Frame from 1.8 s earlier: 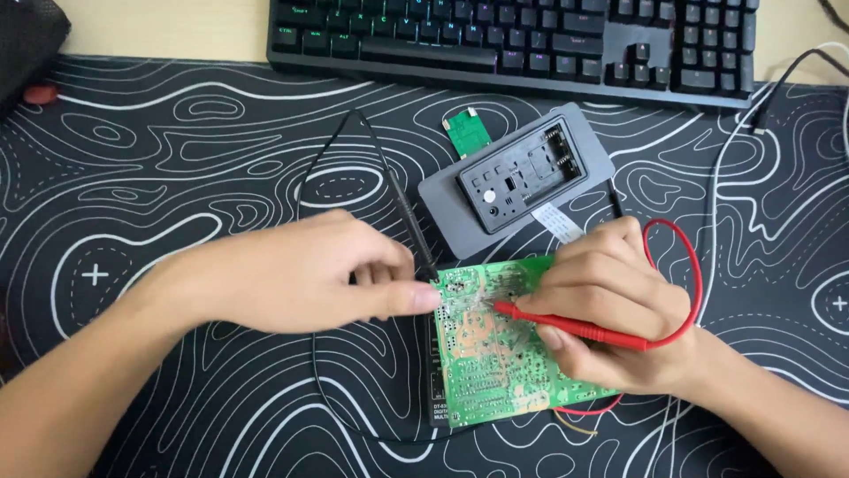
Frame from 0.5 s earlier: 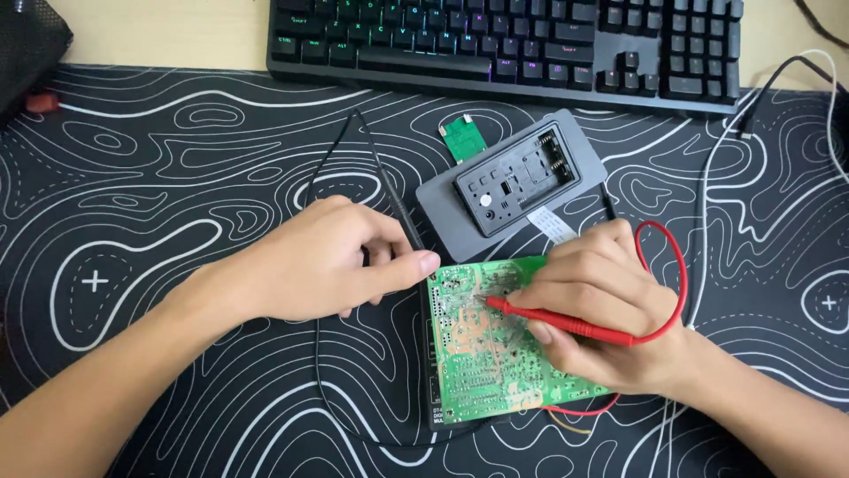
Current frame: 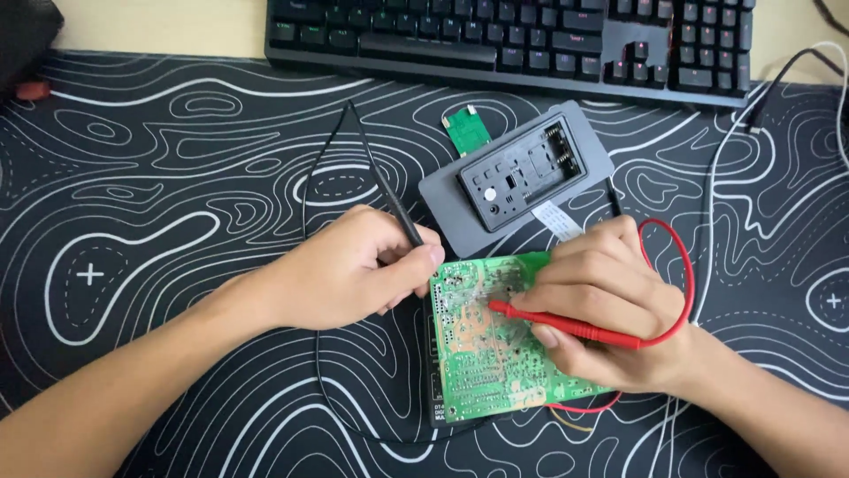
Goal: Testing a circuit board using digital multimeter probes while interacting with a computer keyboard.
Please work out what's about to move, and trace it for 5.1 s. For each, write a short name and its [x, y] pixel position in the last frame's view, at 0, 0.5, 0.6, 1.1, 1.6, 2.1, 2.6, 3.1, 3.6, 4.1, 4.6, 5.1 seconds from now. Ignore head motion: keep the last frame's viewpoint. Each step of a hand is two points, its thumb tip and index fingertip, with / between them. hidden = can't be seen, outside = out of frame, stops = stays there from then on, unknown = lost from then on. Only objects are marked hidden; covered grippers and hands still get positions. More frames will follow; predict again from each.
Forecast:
red multimeter probe: [568, 325] [565, 329] [566, 331] [570, 324] [596, 322] [598, 332] [595, 325] [596, 332] [601, 329] [611, 329] [596, 331] [598, 328]
left hand: [443, 253]/[392, 311] [444, 257]/[382, 310] [443, 254]/[382, 310] [442, 259]/[379, 316] [442, 256]/[379, 315] [443, 258]/[375, 316] [442, 257]/[379, 314] stops
right hand: [534, 322]/[515, 302] [534, 325]/[518, 309] [534, 324]/[517, 307] [540, 321]/[524, 303] [567, 320]/[550, 304] [562, 325]/[548, 315] [559, 318]/[547, 308] [558, 325]/[546, 317] [568, 320]/[553, 315] [576, 320]/[559, 315] [557, 327]/[545, 318] [558, 318]/[548, 316]

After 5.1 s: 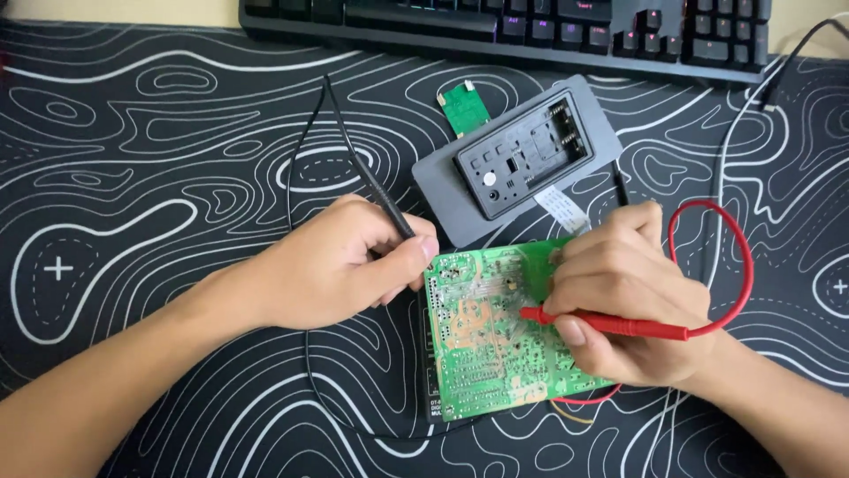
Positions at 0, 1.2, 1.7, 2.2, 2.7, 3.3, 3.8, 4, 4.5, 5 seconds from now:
red multimeter probe: [604, 323] [603, 325] [608, 325] [607, 325] [607, 328] [609, 326] [605, 329] [609, 329] [599, 336] [593, 340]
right hand: [561, 313]/[549, 309] [554, 313]/[545, 317] [561, 313]/[554, 319] [559, 312]/[550, 319] [556, 316]/[549, 320] [560, 311]/[554, 319] [558, 317]/[545, 319] [564, 314]/[552, 318] [548, 327]/[538, 319] [547, 336]/[532, 323]

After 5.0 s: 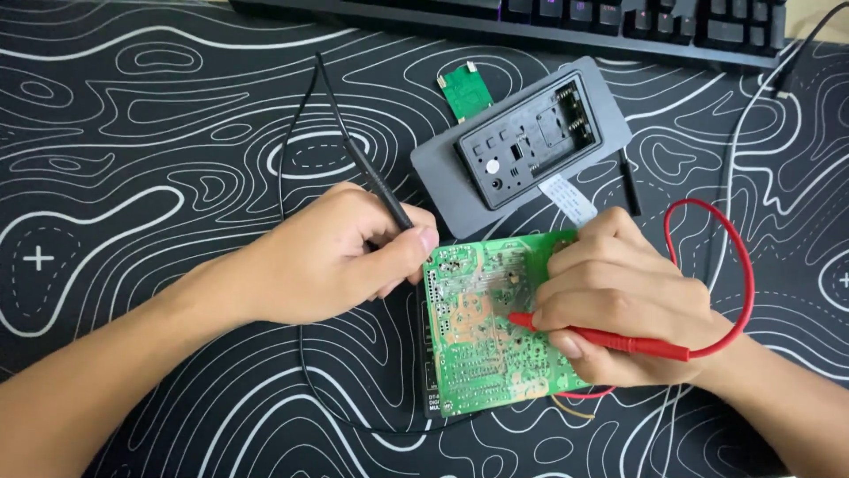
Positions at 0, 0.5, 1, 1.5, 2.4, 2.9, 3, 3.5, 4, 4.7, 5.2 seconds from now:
red multimeter probe: [600, 337] [606, 334] [603, 338] [603, 338] [603, 335] [603, 334] [605, 337] [612, 310] [620, 305] [611, 311] [605, 308]
right hand: [552, 332]/[535, 319] [552, 327]/[542, 318] [555, 332]/[536, 320] [552, 335]/[539, 326] [554, 324]/[541, 318] [556, 328]/[542, 320] [556, 332]/[543, 321] [569, 298]/[555, 288] [583, 295]/[563, 284] [572, 299]/[554, 291] [570, 300]/[553, 281]

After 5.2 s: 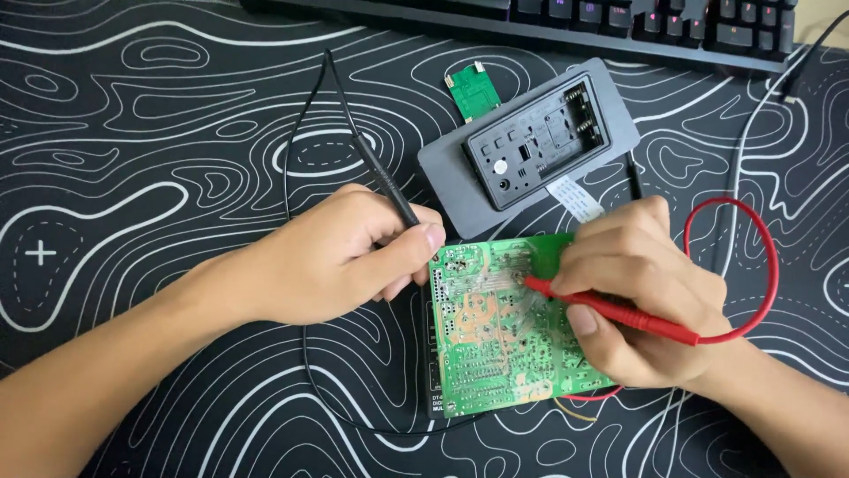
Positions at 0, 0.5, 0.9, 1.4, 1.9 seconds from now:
right hand: [576, 303]/[559, 283] [596, 316]/[567, 311] [598, 345]/[566, 315] [601, 347]/[567, 314] [597, 347]/[570, 321]

